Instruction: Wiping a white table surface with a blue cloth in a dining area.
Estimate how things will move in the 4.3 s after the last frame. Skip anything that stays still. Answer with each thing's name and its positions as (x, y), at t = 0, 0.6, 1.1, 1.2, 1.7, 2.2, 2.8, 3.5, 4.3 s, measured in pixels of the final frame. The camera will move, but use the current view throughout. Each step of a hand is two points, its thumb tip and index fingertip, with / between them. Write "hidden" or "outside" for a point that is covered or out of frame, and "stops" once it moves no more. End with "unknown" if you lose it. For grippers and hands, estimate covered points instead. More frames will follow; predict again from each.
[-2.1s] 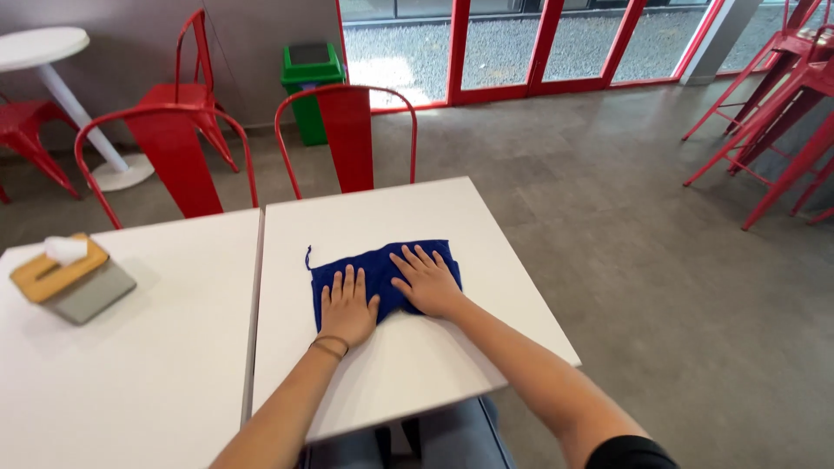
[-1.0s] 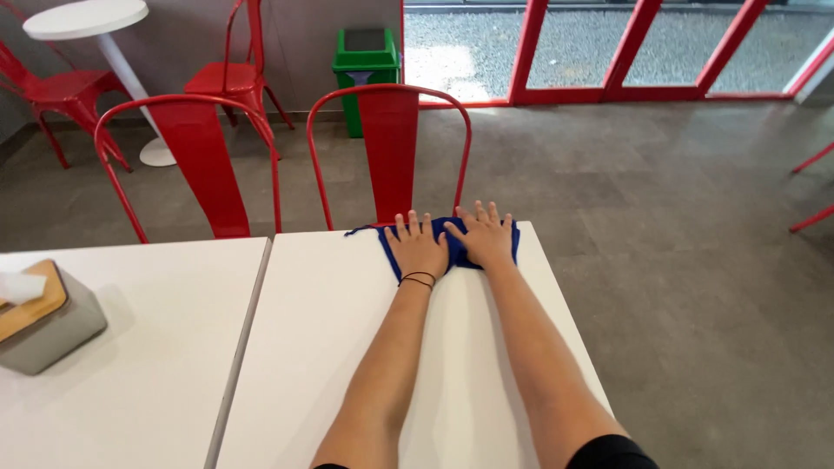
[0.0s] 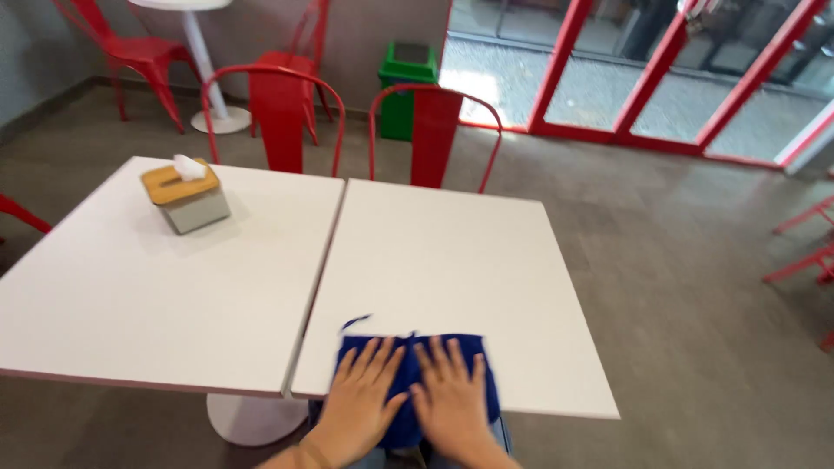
blue cloth: (409, 384) (372, 202) (508, 213) (521, 231) (446, 353) (352, 242) (515, 214) (399, 355) (416, 188)
left hand: (405, 390)/(400, 343) (368, 196)/(354, 179) (505, 204)/(492, 182) (522, 222)/(513, 199) (431, 368)/(436, 324) (345, 250)/(334, 225) (519, 214)/(516, 191) (386, 382)/(382, 336) (411, 184)/(396, 162)
right hand: (419, 384)/(427, 342) (371, 194)/(376, 177) (512, 203)/(527, 185) (531, 226)/(547, 209) (451, 360)/(463, 317) (351, 229)/(349, 206) (527, 214)/(535, 197) (403, 365)/(414, 323) (418, 177)/(427, 158)

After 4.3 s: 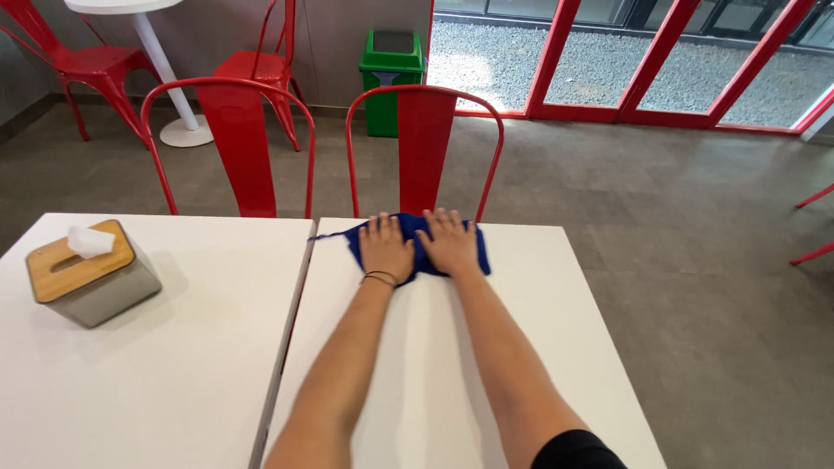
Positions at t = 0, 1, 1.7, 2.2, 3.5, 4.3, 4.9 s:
blue cloth: (417, 246) (384, 452) (483, 251) outside (640, 449) (312, 466) (113, 468)
left hand: (411, 242)/(393, 217) (374, 464)/(361, 405) (477, 252)/(458, 222) outside/(530, 412) (627, 460)/(613, 393) outside/(258, 444) outside/(46, 459)
right hand: (420, 234)/(429, 210) (388, 446)/(386, 390) (488, 243)/(499, 218) (576, 462)/(587, 409) (643, 441)/(651, 393) outside/(319, 437) outside/(108, 437)

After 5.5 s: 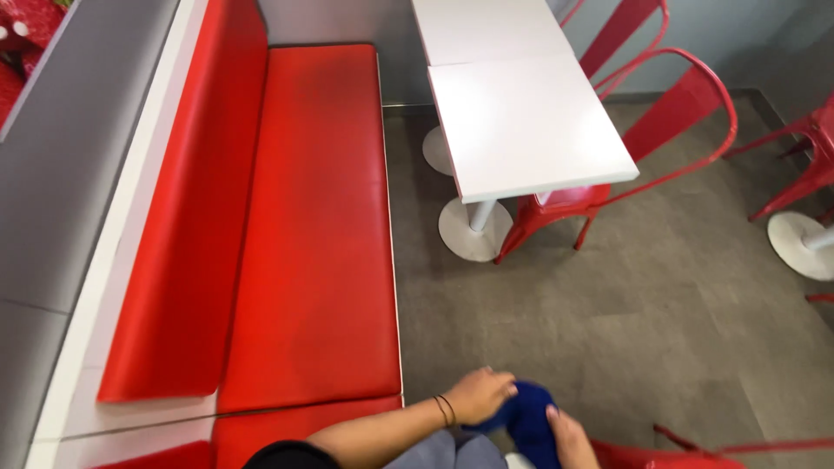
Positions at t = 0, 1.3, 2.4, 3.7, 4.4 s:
blue cloth: (524, 417) (480, 54) (564, 144) (526, 167) (523, 229)
left hand: (516, 392)/(510, 390) (473, 52)/(474, 37) (568, 139)/(590, 126) (452, 64)/(463, 61) (442, 58)/(454, 58)
right hand: (553, 410)/(541, 408) (472, 50)/(489, 41) (564, 133)/(589, 147) (523, 170)/(515, 188) (541, 220)/(544, 226)

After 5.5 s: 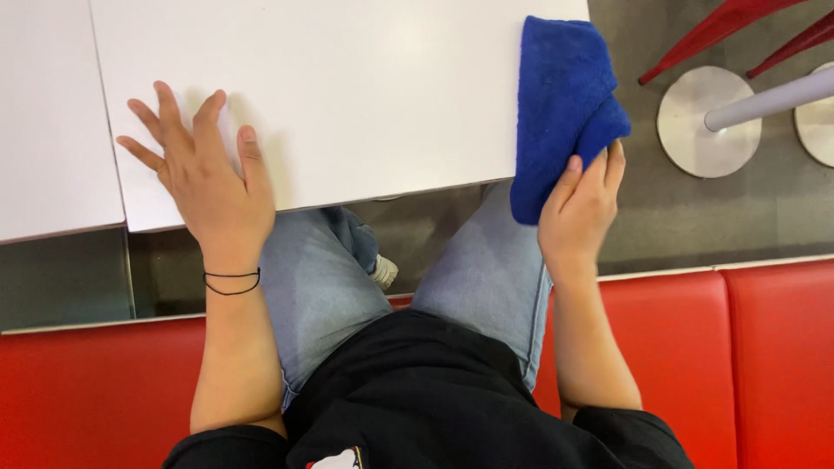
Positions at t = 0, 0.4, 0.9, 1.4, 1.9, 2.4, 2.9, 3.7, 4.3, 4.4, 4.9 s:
blue cloth: (564, 111) (538, 99) (533, 22) (514, 24) outside outside outside (437, 97) (208, 175) (167, 179) (237, 193)
left hand: (243, 125)/(221, 97) (292, 154)/(249, 111) (382, 95)/(330, 100) (329, 13)/(288, 1) (323, 27)/(278, 9) (331, 23)/outside (328, 32)/(288, 7) (231, 256)/(199, 251) (256, 371)/(261, 373) (260, 367)/(264, 370) (270, 358)/(272, 360)
right hand: (581, 152)/(606, 124) (575, 150)/(568, 118) (560, 18)/(548, 25) (535, 38)/(542, 3) outside outside outside (461, 109)/(454, 74) (200, 202)/(167, 156) (157, 205)/(120, 162) (213, 203)/(171, 172)

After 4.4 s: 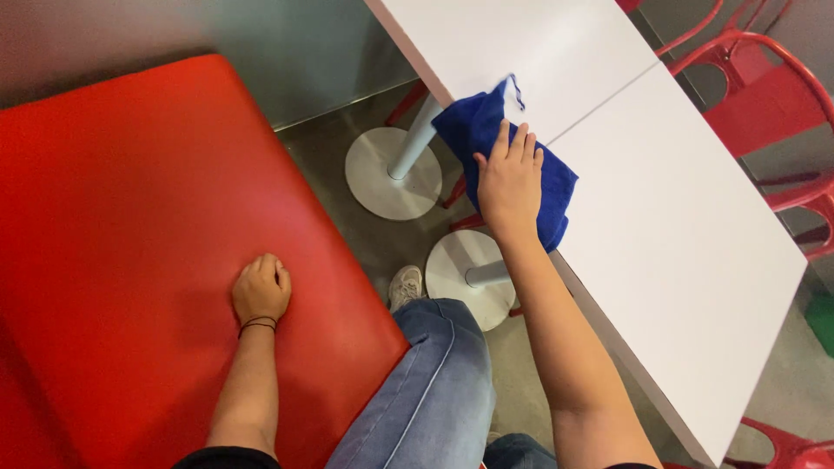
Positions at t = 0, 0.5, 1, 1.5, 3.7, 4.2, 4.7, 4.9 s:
blue cloth: (506, 163) (512, 220) (446, 104) (655, 217) (811, 327) (692, 344) (721, 377) (752, 385)
left hand: (279, 266)/(275, 270) (286, 270)/(284, 271) (290, 282)/(286, 283) (282, 264)/(277, 264) unknown
right hand: (478, 158)/(511, 127) (490, 201)/(511, 165) (426, 88)/(443, 55) (718, 226)/(704, 233) (833, 288)/outside (702, 310)/(731, 316) (727, 347)/(775, 358) (750, 371)/(790, 396)

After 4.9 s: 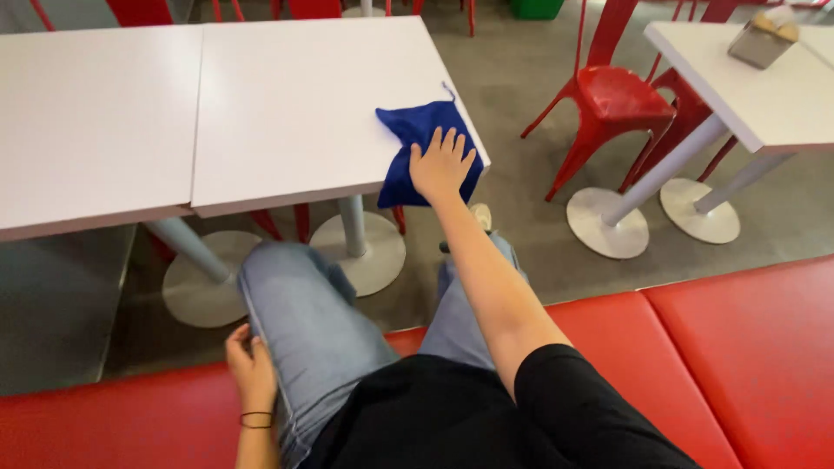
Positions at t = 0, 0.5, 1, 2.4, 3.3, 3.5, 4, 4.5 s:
blue cloth: (427, 151) (356, 181) (405, 190) (555, 242) (366, 191) (477, 159) (351, 309) (441, 250)
white square table: (326, 104) (326, 104) (326, 104) (408, 152) (384, 207) stops
left hand: (260, 345)/(250, 336) (260, 373)/(248, 362) (343, 207)/(343, 198) (278, 264)/(297, 268) (231, 297)/(232, 284) (232, 303)/(224, 279) (203, 316)/(196, 287) (187, 327)/(177, 300)
right hand: (415, 150)/(441, 132) (344, 177)/(341, 150) (368, 185)/(382, 152) (558, 211)/(563, 232) (348, 187)/(344, 160) (449, 148)/(468, 125) (336, 312)/(327, 268) (404, 239)/(431, 204)

